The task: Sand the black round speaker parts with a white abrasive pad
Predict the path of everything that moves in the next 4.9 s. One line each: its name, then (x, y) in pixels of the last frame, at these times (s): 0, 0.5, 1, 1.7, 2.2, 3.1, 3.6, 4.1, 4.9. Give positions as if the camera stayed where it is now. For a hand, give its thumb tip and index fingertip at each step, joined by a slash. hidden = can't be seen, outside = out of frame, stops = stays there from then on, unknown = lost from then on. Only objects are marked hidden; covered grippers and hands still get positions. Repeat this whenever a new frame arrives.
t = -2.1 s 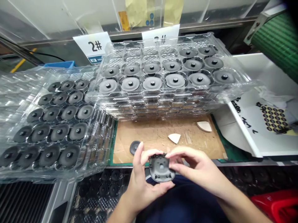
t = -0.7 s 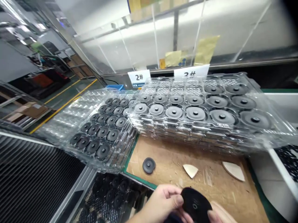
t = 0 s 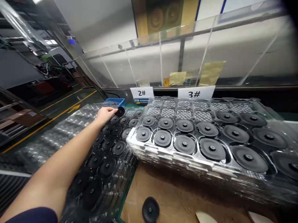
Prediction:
black round speaker part: (120, 112) (131, 112) stops
black round speaker part: (150, 210) (150, 210) (151, 217) outside outside outside outside outside outside
white triangular abrasive pad: (205, 218) (205, 218) (205, 218) (205, 218) outside hidden hidden hidden outside
left hand: (118, 110)/(116, 111) (118, 125)/(117, 123) outside outside outside outside unknown

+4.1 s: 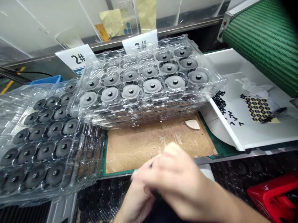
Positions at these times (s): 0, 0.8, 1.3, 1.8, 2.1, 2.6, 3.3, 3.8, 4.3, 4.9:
black round speaker part: (150, 170) (140, 157) (139, 163) (143, 166) (141, 162) (137, 153) (136, 140) (132, 126) (138, 144) (137, 187)
white triangular abrasive pad: hidden (169, 153) (133, 153) (150, 179) (150, 176) (145, 162) (135, 137) (141, 137) (136, 152) (152, 182)
left hand: (156, 180)/(164, 156) (133, 161)/(139, 145) (143, 166)/(143, 150) (143, 172)/(142, 150) (138, 173)/(140, 148) (135, 159)/(133, 143) (136, 142)/(135, 132) (136, 140)/(134, 129) (142, 158)/(141, 140) (139, 201)/(131, 159)
right hand: (156, 177)/(138, 174) (167, 150)/(166, 146) (142, 160)/(133, 156) (150, 174)/(140, 178) (158, 173)/(146, 170) (150, 157)/(141, 156) (144, 134)/(136, 130) (139, 135)/(131, 137) (145, 149)/(133, 146) (159, 185)/(147, 183)

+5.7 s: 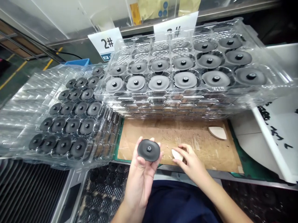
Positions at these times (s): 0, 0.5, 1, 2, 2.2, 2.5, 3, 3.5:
black round speaker part: (149, 150) (150, 149) (150, 152) (146, 147) (149, 147) (148, 157) (160, 165) hidden
white triangular abrasive pad: (177, 155) (177, 152) (160, 154) (167, 152) (169, 151) (154, 168) (170, 159) (140, 166)
left hand: (138, 154)/(141, 139) (147, 155)/(142, 139) (150, 162)/(143, 143) (143, 154)/(139, 138) (146, 154)/(143, 136) (155, 162)/(152, 144) (155, 176)/(159, 150) unknown
right hand: (175, 158)/(173, 150) (178, 146)/(171, 142) (164, 158)/(156, 156) (168, 149)/(163, 148) (170, 150)/(165, 148) (152, 160)/(141, 159) (174, 162)/(162, 159) (159, 163)/(145, 165)

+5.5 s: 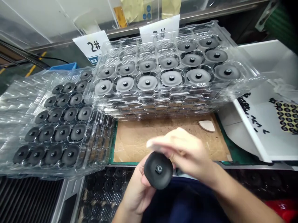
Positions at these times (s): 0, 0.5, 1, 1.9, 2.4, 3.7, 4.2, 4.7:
black round speaker part: (158, 170) (158, 168) (156, 180) (155, 164) (151, 155) (148, 171) (153, 185) (155, 175)
white triangular abrasive pad: (152, 144) (180, 149) (136, 168) (151, 157) (172, 145) (169, 162) (153, 166) (124, 183)
left hand: (152, 177)/(159, 152) (151, 176)/(161, 150) (150, 177)/(162, 151) (148, 165)/(150, 145) (144, 160)/(148, 143) (140, 178)/(150, 153) (146, 185)/(158, 163) unknown
right hand: (164, 150)/(153, 148) (177, 153)/(171, 146) (157, 166)/(141, 165) (166, 156)/(154, 152) (172, 146)/(167, 141) (168, 154)/(163, 153) (150, 171)/(139, 175) (147, 174)/(134, 179)

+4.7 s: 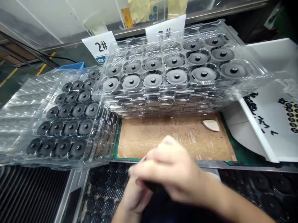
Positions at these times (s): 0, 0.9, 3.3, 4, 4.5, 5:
black round speaker part: (159, 167) (161, 154) (157, 150) (156, 144) (164, 170) (174, 198)
white triangular abrasive pad: (131, 170) (156, 142) (171, 129) (155, 152) (180, 169) hidden
right hand: (153, 163)/(140, 168) (159, 147)/(150, 146) (173, 133)/(164, 133) (156, 153)/(146, 148) (184, 169)/(172, 165) (178, 192)/(161, 197)

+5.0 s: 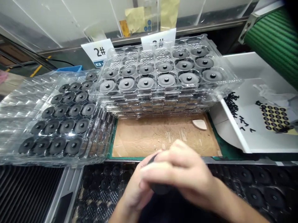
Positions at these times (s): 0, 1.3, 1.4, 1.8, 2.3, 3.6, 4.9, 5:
black round speaker part: (160, 180) (158, 160) (162, 162) (156, 155) (152, 145) hidden (143, 162) (147, 169)
white triangular abrasive pad: hidden (154, 152) (156, 151) (163, 147) (170, 146) hidden (162, 138) (162, 138)
left hand: (150, 172)/(161, 153) (147, 154)/(158, 146) (152, 159)/(160, 148) (147, 156)/(155, 141) (144, 147)/(150, 136) (160, 170)/(163, 147) (150, 173)/(126, 142) (155, 180)/(136, 140)
right hand: (160, 169)/(147, 175) (174, 151)/(161, 148) (166, 154)/(153, 156) (168, 151)/(155, 148) (169, 143)/(165, 141) (146, 166)/(136, 176) (156, 158)/(152, 149) (150, 173)/(147, 162)

